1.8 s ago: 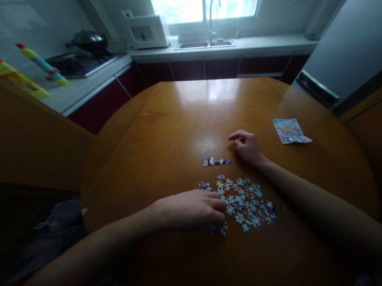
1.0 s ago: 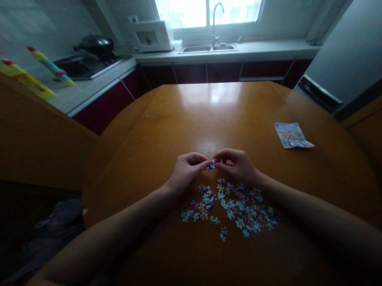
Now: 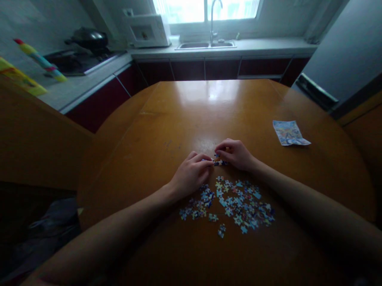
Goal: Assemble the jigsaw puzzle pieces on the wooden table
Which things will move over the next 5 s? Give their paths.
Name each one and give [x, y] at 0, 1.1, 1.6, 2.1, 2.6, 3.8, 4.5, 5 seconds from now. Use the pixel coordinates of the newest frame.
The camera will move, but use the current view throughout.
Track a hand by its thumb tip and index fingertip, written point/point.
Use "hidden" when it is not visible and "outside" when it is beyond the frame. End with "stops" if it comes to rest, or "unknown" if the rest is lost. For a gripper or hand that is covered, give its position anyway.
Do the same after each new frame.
left hand: [209, 169]/[216, 168] [209, 169]/[217, 167] [210, 168]/[216, 164] [212, 167]/[217, 163] [211, 167]/[218, 162] [205, 164]/[206, 153] [202, 159]/[207, 152] [206, 163]/[210, 160]
right hand: [216, 153]/[216, 154] [213, 158]/[214, 159] [220, 146]/[216, 149] [221, 148]/[216, 149] [222, 147]/[217, 148] [222, 166]/[213, 152] [224, 146]/[221, 147] [224, 146]/[222, 149]

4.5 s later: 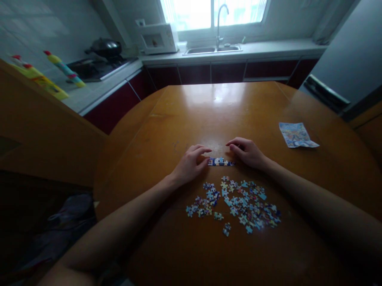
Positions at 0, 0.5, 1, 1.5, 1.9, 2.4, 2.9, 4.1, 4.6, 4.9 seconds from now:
pale blue and white jigsaw piece: hidden hidden hidden hidden hidden [274, 203] [279, 207] [225, 159] stops
left hand: [208, 158]/[212, 152] [212, 163]/[215, 160] [223, 177]/[228, 177] [214, 162]/[219, 162] [208, 155]/[213, 155] [208, 154]/[212, 155] [209, 155]/[214, 156] [222, 171]/[227, 166] stops
right hand: [230, 146]/[227, 147] [229, 147]/[227, 149] [230, 146]/[227, 148] [233, 144]/[230, 146] [268, 191]/[265, 194] [279, 205]/[279, 212] [289, 208]/[285, 212] [229, 159]/[228, 160] stops

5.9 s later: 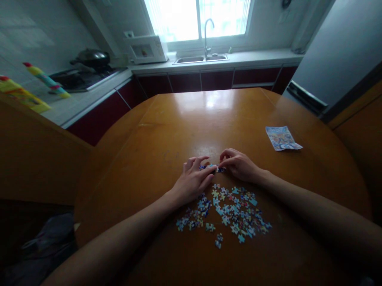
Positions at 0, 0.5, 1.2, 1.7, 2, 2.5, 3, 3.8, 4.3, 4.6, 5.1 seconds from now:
left hand: [211, 175]/[217, 168] [211, 176]/[217, 169] [201, 174]/[202, 159] [200, 171]/[202, 160] stops
right hand: [226, 164]/[218, 170] [226, 164]/[219, 170] [225, 173]/[217, 161] [226, 160]/[220, 156] [228, 157]/[224, 157] stops

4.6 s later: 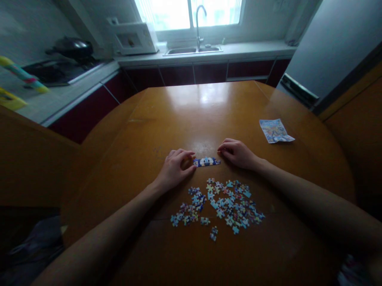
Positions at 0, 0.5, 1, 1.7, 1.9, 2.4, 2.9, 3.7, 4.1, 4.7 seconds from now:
left hand: [194, 166]/[195, 155] [195, 165]/[195, 155] [194, 166]/[195, 155] [189, 158]/[191, 154] [189, 158]/[191, 154] [189, 159]/[192, 156] [192, 160]/[195, 157] [189, 195]/[194, 191] [191, 190]/[192, 188] [182, 207]/[186, 213]

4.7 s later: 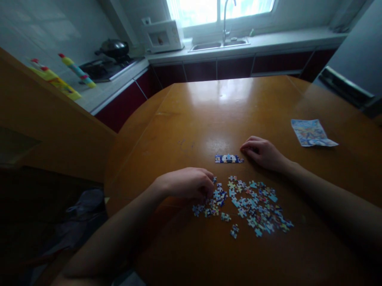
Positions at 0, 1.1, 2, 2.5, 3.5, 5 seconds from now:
purple and pink jigsaw piece: hidden [220, 178] [218, 180] [222, 159] [246, 145] [239, 156]
left hand: [204, 198]/[208, 204] [219, 162]/[217, 163] [216, 180]/[217, 180] [222, 161]/[223, 158] [223, 165]/[229, 163] [223, 170]/[230, 163]
right hand: [244, 151]/[241, 153] [245, 151]/[240, 151] [245, 152]/[240, 153] [244, 151]/[238, 151] [244, 146]/[244, 145] [239, 156]/[237, 158]

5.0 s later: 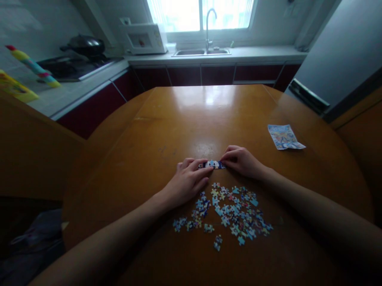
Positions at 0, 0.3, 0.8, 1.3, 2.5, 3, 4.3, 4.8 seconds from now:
left hand: [206, 178]/[213, 171] [207, 179]/[214, 171] [200, 168]/[202, 159] [200, 169]/[198, 165] [200, 169]/[200, 164] [201, 175]/[204, 172] [203, 194]/[209, 201] [203, 197]/[201, 201]
right hand: [222, 162]/[221, 165] [225, 161]/[223, 163] [225, 162]/[224, 163] [225, 168]/[225, 164] [225, 168]/[227, 164] [230, 152]/[231, 156] stops

